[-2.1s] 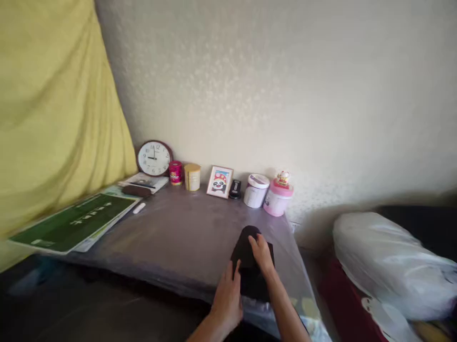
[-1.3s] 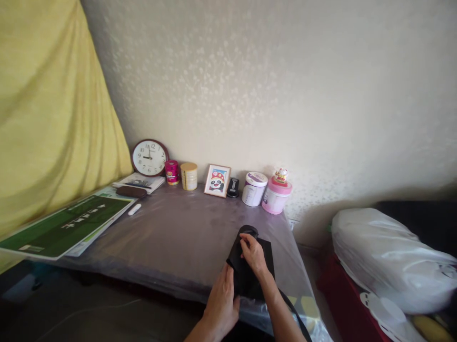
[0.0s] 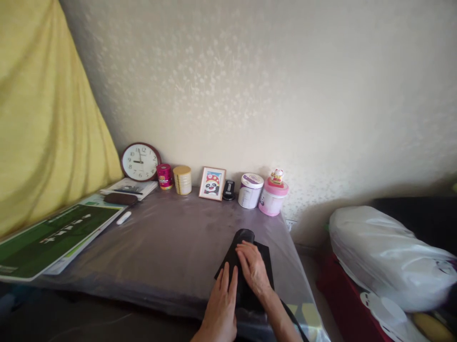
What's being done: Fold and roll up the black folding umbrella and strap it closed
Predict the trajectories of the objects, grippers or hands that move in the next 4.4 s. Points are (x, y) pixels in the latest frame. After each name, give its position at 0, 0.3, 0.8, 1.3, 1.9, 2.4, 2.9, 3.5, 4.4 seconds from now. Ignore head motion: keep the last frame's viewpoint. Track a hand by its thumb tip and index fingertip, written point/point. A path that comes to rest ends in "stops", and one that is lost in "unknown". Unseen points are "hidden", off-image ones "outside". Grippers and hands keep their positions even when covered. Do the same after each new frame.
left hand: (223, 317)/(234, 271) (223, 315)/(231, 270) (223, 315)/(231, 270) (224, 313)/(230, 269) (224, 311)/(227, 270) (240, 314)/(250, 273) (234, 309)/(237, 267) (225, 308)/(227, 267) (227, 306)/(226, 266)
right hand: (242, 253)/(237, 248) (240, 238)/(235, 235) (241, 247)/(236, 240) (264, 252)/(260, 247) (252, 250)/(247, 245) (241, 243)/(236, 239) (241, 243)/(236, 238) (239, 236)/(233, 234) (259, 255)/(261, 251)

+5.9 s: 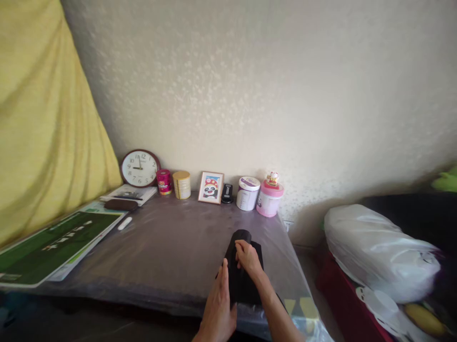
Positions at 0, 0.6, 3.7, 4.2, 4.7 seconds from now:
black folding umbrella: (238, 270) (238, 266) (249, 263) (251, 267) (250, 269)
left hand: (226, 305)/(225, 265) (223, 304)/(225, 271) (256, 330)/(258, 301) (253, 327)/(249, 286) (252, 329)/(243, 286)
right hand: (238, 245)/(233, 243) (249, 257)/(245, 250) (258, 245)/(251, 244) unknown

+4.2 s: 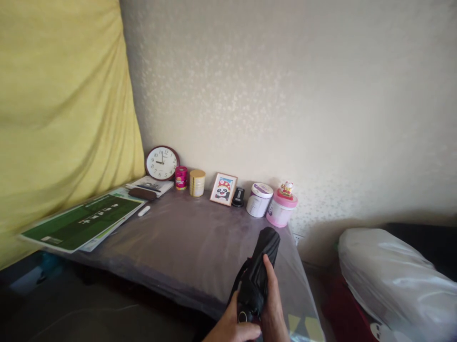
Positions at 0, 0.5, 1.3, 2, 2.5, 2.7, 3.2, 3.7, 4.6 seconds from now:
black folding umbrella: (257, 274) (256, 276) (251, 276) (253, 281) (252, 279) (250, 279) (243, 272) (243, 271) (241, 274)
left hand: (255, 334)/(254, 293) (254, 337)/(247, 292) (245, 339)/(244, 285) (239, 340)/(240, 280) (227, 336)/(234, 281) (247, 313)/(231, 271) (234, 300)/(236, 265) (233, 302)/(241, 273) (231, 309)/(232, 273)

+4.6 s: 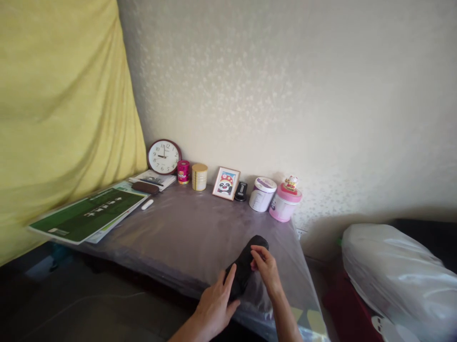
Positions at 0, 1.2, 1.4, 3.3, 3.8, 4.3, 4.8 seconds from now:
black folding umbrella: (243, 268) (236, 262) (235, 260) (244, 251) (255, 263) (261, 272) (263, 273)
left hand: (233, 301)/(234, 266) (219, 287)/(218, 262) (211, 279)/(212, 252) (226, 291)/(230, 273) (230, 297)/(239, 266) (235, 298)/(241, 260) (232, 313)/(243, 267)
right hand: (252, 251)/(250, 248) (285, 278)/(282, 274) (285, 279)/(280, 275) unknown

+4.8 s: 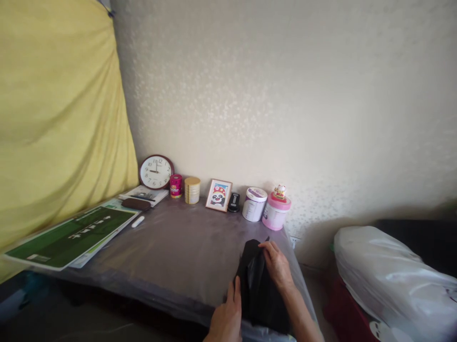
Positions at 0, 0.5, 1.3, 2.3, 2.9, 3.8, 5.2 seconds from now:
left hand: (228, 330)/(237, 279) (229, 322)/(238, 290) (237, 315)/(247, 283) (236, 326)/(242, 278) (238, 330)/(242, 278) (235, 327)/(238, 282) (236, 317)/(244, 281)
right hand: (264, 249)/(259, 248) (245, 253)/(242, 252) (248, 250)/(243, 250) (285, 264)/(286, 262) (279, 277)/(278, 276) (246, 255)/(248, 253) (249, 244)/(244, 244)

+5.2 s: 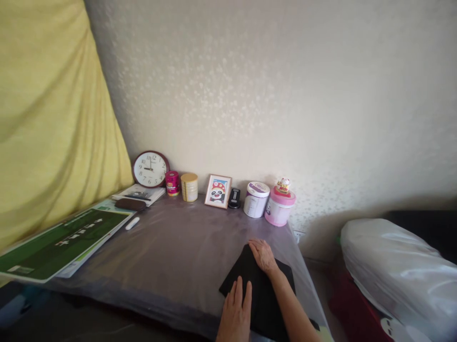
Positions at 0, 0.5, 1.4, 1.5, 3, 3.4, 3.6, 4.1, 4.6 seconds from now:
left hand: (239, 325)/(248, 284) (240, 312)/(249, 282) (238, 341)/(247, 283) (237, 341)/(246, 283) (244, 335)/(247, 283) (244, 336)/(246, 281) (243, 337)/(246, 280) (236, 334)/(245, 280) (234, 330)/(244, 279)
right hand: (252, 244)/(247, 243) (254, 251)/(250, 246) (281, 278)/(279, 275) (278, 271)/(274, 268) (243, 270)/(236, 268) (249, 247)/(243, 245) (253, 243)/(249, 238) (274, 255)/(272, 249) (287, 276)/(284, 277)

